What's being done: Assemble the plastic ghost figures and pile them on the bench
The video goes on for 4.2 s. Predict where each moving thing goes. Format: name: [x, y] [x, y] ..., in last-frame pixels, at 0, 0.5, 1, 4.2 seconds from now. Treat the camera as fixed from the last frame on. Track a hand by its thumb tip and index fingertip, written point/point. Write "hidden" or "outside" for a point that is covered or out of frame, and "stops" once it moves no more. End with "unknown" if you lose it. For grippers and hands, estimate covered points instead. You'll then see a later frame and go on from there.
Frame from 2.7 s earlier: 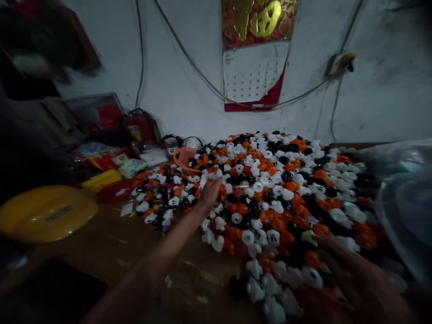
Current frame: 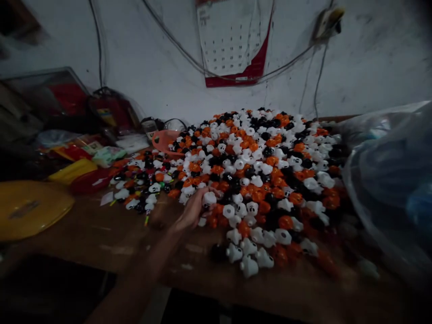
white plastic ghost figure: [210, 199] [241, 217] [241, 221] [244, 219]
purple and yellow light stick: hidden [274, 227] [265, 230] hidden
left hand: [211, 189]/[218, 194] [239, 198]/[248, 217] [242, 207]/[247, 222] [240, 201]/[248, 216]

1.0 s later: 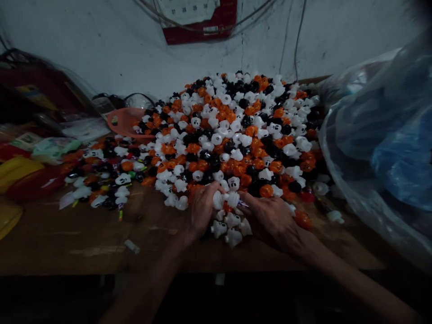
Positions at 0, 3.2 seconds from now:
right hand: [242, 210]/[238, 202] [260, 193]/[260, 186]

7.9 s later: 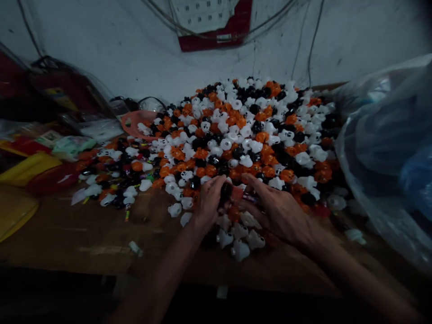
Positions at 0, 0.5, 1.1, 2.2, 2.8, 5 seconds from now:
black plastic figure: [225, 193] [222, 196] [233, 202] [253, 208] [236, 195] hidden
small multicolored light sticks: hidden [250, 197] [253, 186] [263, 179] [227, 169] hidden
left hand: [228, 176]/[233, 187] [236, 191]/[237, 194] [242, 184]/[245, 193] [263, 191]/[262, 187] [243, 177]/[242, 182] [162, 177]/[157, 169]
right hand: [242, 203]/[239, 180] [250, 206]/[245, 197] [257, 200]/[268, 173] [276, 196]/[264, 182] [254, 188]/[253, 190] unknown

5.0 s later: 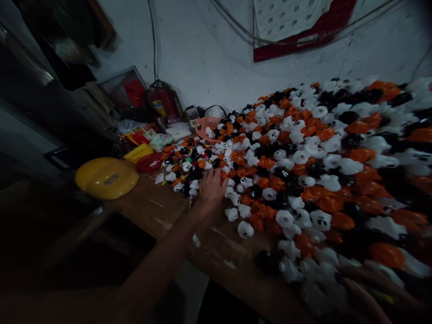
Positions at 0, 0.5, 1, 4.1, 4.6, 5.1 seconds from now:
orange plastic pumpkin figure: hidden hidden hidden [242, 201] [278, 216] [290, 229]
black figure with purple stick: hidden hidden hidden hidden [354, 240] [310, 246]
left hand: [225, 179]/[221, 170] [228, 179]/[226, 175] [218, 161]/[235, 172] [242, 192]/[247, 194] [279, 200]/[286, 206] [284, 209]/[294, 221]

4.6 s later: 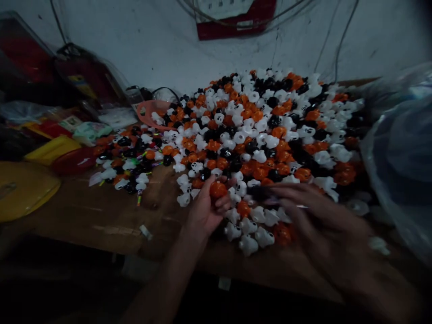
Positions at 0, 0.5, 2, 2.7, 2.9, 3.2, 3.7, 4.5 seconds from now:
orange plastic pumpkin figure: [218, 190] [227, 198] [242, 200] [241, 207] [246, 212] [247, 213] [254, 217] [258, 213]
black figure with purple stick: [259, 193] [239, 208] [249, 209] [257, 216] [256, 218] [257, 221] [260, 226] [264, 222]
left hand: [218, 175]/[224, 180] [222, 183]/[231, 192] [240, 184]/[249, 193] [240, 190]/[246, 202] [249, 197]/[249, 208] [247, 198]/[250, 210] [251, 200]/[258, 214] [257, 196]/[262, 210]
right hand: [290, 204]/[280, 194] [246, 217]/[244, 206] [253, 216]/[252, 208] [262, 226]/[265, 230] [263, 228]/[262, 232] [263, 232]/[263, 232] [264, 235]/[266, 238] [268, 226]/[272, 244]

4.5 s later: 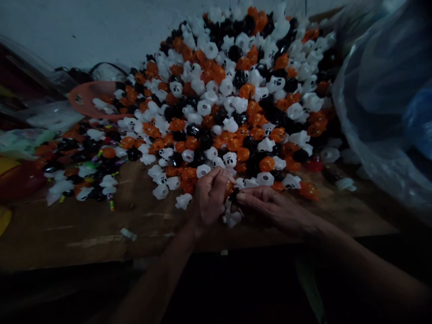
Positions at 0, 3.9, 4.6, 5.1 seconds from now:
black plastic figures: hidden [242, 191] [241, 195] [244, 210]
white ghost figure with purple stick: hidden [276, 171] [253, 188] [250, 198]
left hand: [225, 171]/[233, 184] [241, 157]/[256, 170] [236, 170]/[245, 184] [236, 182]/[251, 198]
right hand: [239, 200]/[247, 215] [286, 182]/[288, 186] [267, 196]/[261, 189] [265, 207]/[255, 203]

